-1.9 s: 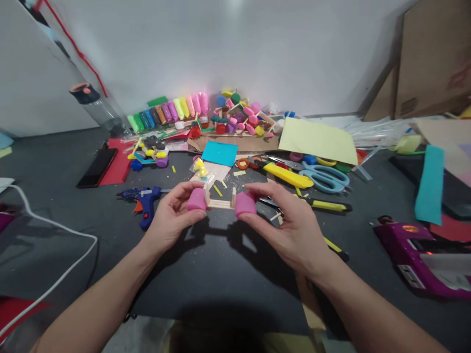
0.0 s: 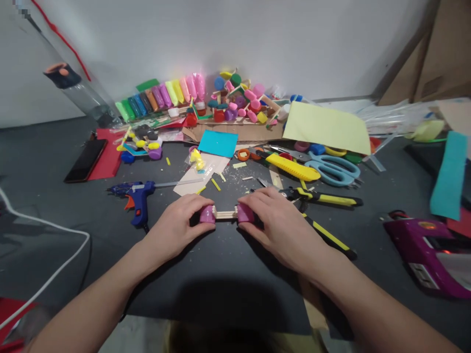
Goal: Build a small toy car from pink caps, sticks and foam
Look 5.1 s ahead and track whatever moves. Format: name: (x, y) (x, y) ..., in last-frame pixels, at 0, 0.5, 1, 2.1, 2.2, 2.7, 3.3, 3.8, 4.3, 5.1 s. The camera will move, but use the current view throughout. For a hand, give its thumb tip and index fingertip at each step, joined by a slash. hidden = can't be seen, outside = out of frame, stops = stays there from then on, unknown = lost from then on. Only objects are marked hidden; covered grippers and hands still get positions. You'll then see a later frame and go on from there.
toy car frame with pink cap wheels: (226, 214) (229, 222) (232, 223) (232, 220) (231, 219) (228, 215) stops
left hand: (216, 221)/(216, 207) (221, 238)/(220, 220) (219, 237)/(221, 223) (217, 233)/(219, 218) (216, 228)/(218, 217) (220, 227)/(213, 192) (172, 184)/(179, 182) outside (177, 196)/(182, 191) (214, 227)/(217, 205)
right hand: (239, 219)/(238, 210) (237, 213)/(247, 218) (241, 208)/(247, 219) (251, 226)/(246, 204) (249, 218)/(247, 208) (249, 209)/(254, 189) (315, 162)/(310, 170) (281, 177)/(276, 162) (429, 144)/(384, 160) (238, 225)/(233, 203)

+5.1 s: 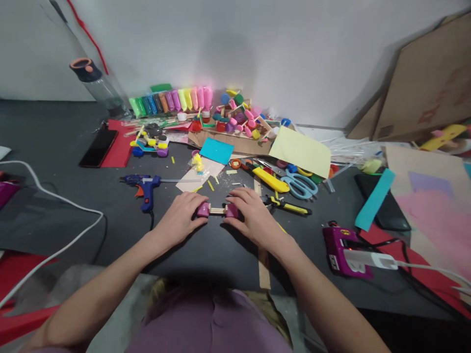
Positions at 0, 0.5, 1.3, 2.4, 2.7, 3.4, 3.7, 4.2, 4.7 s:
toy car frame with pink cap wheels: (217, 211) (219, 206) (218, 203) (224, 203) (221, 201) (218, 205) (221, 211) stops
left hand: (206, 218)/(210, 202) (209, 210)/(212, 202) (211, 201)/(202, 210) (212, 196)/(207, 206) (208, 196)/(198, 202) (201, 199)/(204, 195) (199, 191)/(202, 189) (196, 197)/(198, 198) (223, 163)/(225, 153)
right hand: (224, 218)/(222, 202) (229, 209)/(226, 201) (243, 197)/(240, 200) (247, 200)/(243, 202) (249, 199)/(244, 201) (226, 221)/(231, 213) (228, 220)/(227, 218) (228, 217)/(225, 217) (241, 206)/(238, 209)

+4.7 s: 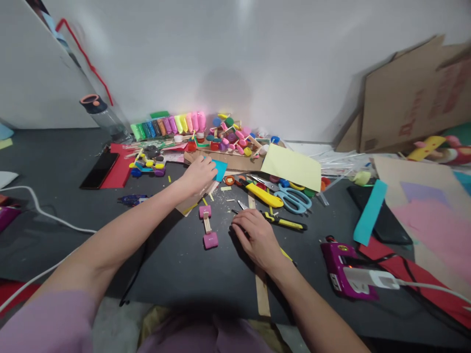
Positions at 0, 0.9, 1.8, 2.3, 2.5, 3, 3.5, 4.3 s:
blue foam rectangle: (219, 170) (245, 200) (229, 212) (223, 219) (224, 216) (226, 222) (208, 283) (211, 272)
left hand: (216, 180)/(218, 170) (239, 207)/(243, 208) (217, 222)/(217, 226) (206, 225)/(206, 229) (207, 223)/(210, 226) (211, 231)/(214, 229) (200, 303)/(204, 302) (200, 283)/(200, 288)
right hand: (234, 223)/(230, 227) (252, 218)/(250, 199) (247, 224)/(246, 232) (241, 225)/(245, 235) (241, 225)/(245, 234) (242, 236)/(237, 236) (240, 298)/(228, 294) (227, 286)/(227, 294)

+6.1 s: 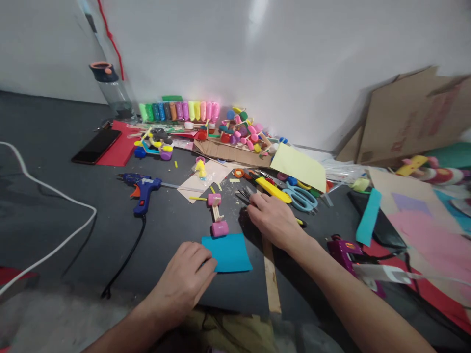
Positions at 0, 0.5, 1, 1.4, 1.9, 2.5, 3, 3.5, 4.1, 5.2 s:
black and yellow snips: (250, 201) (264, 210) (276, 210) (299, 192) (291, 197) stops
thin wooden stick: (262, 210) (262, 210) (262, 210) (262, 210) (262, 211) (232, 259) stops
thin wooden stick: hidden hidden hidden hidden hidden hidden (234, 165) (233, 164) (207, 156) (230, 257)
right hand: (249, 208)/(251, 214) (272, 233)/(281, 229) (291, 233)/(290, 236) (309, 210)/(307, 211) (274, 210)/(274, 215) (246, 249)/(250, 256) (244, 169)/(245, 163) (245, 171)/(246, 166) (219, 165)/(221, 159) (254, 172)/(255, 174)

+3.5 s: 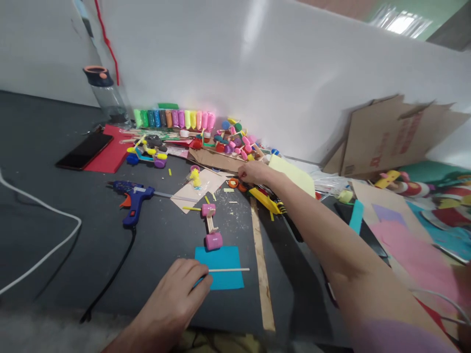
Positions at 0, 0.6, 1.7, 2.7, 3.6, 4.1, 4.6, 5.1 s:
thin wooden stick: (227, 271) (227, 271) (227, 271) (227, 271) (227, 271) (227, 271) (227, 271) (217, 281)
thin wooden stick: (227, 174) (201, 165) (223, 272) (223, 272) (223, 272) (223, 272) (223, 272) (216, 278)
thin wooden stick: hidden hidden (236, 177) (236, 177) (235, 178) (235, 160) (213, 266) (215, 277)
left hand: (207, 285)/(213, 282) (206, 284)/(212, 281) (200, 278)/(208, 275) (200, 279)/(206, 280) (200, 278)/(206, 277) (200, 278)/(208, 278) (195, 292)/(202, 287) (201, 282)/(203, 276)
right hand: (239, 181)/(240, 176) (214, 174)/(216, 168) (248, 183)/(248, 185) (246, 184)/(247, 179) (250, 186)/(251, 181) (253, 173)/(257, 169) (255, 268)/(257, 275) (233, 290)/(232, 279)

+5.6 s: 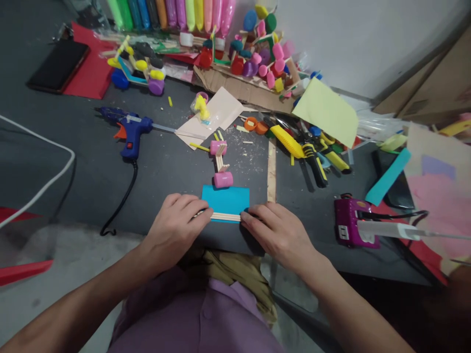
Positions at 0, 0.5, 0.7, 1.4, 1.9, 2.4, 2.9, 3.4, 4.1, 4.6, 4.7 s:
blue foam rectangle: (226, 204) (225, 207) (224, 214) (223, 214) (223, 214) (223, 214) (223, 214) (228, 219) (229, 229) (231, 227) (236, 222)
thin wooden stick: (226, 219) (225, 204) (224, 218) (234, 237) (227, 231) (225, 233) (230, 233) (230, 236) (221, 236) (214, 227) (210, 220)
thin wooden stick: (225, 217) (225, 203) (224, 216) (227, 229) (225, 229) (225, 230) (226, 231) (227, 234) (220, 233) (210, 222) (207, 216)
thin wooden stick: (225, 214) (225, 200) (224, 213) (228, 227) (226, 227) (225, 229) (227, 230) (228, 233) (219, 233) (207, 222) (208, 215)
left hand: (207, 218)/(213, 214) (206, 203)/(210, 199) (201, 216)/(208, 211) (202, 234)/(207, 229) (200, 235)/(210, 227) (197, 239)/(210, 233) (201, 236)/(210, 233) (201, 230)/(208, 228) (200, 225)/(208, 224) (193, 233)/(200, 228) (177, 240)/(182, 236)
right hand: (246, 221)/(241, 218) (248, 207)/(241, 206) (252, 222)/(241, 217) (257, 226)/(253, 215) (248, 228)/(246, 227) (251, 231)/(243, 228) (239, 202)/(239, 195) (242, 227)/(249, 226) (238, 241)/(242, 246) (240, 239)/(245, 246) (239, 238)/(251, 246)

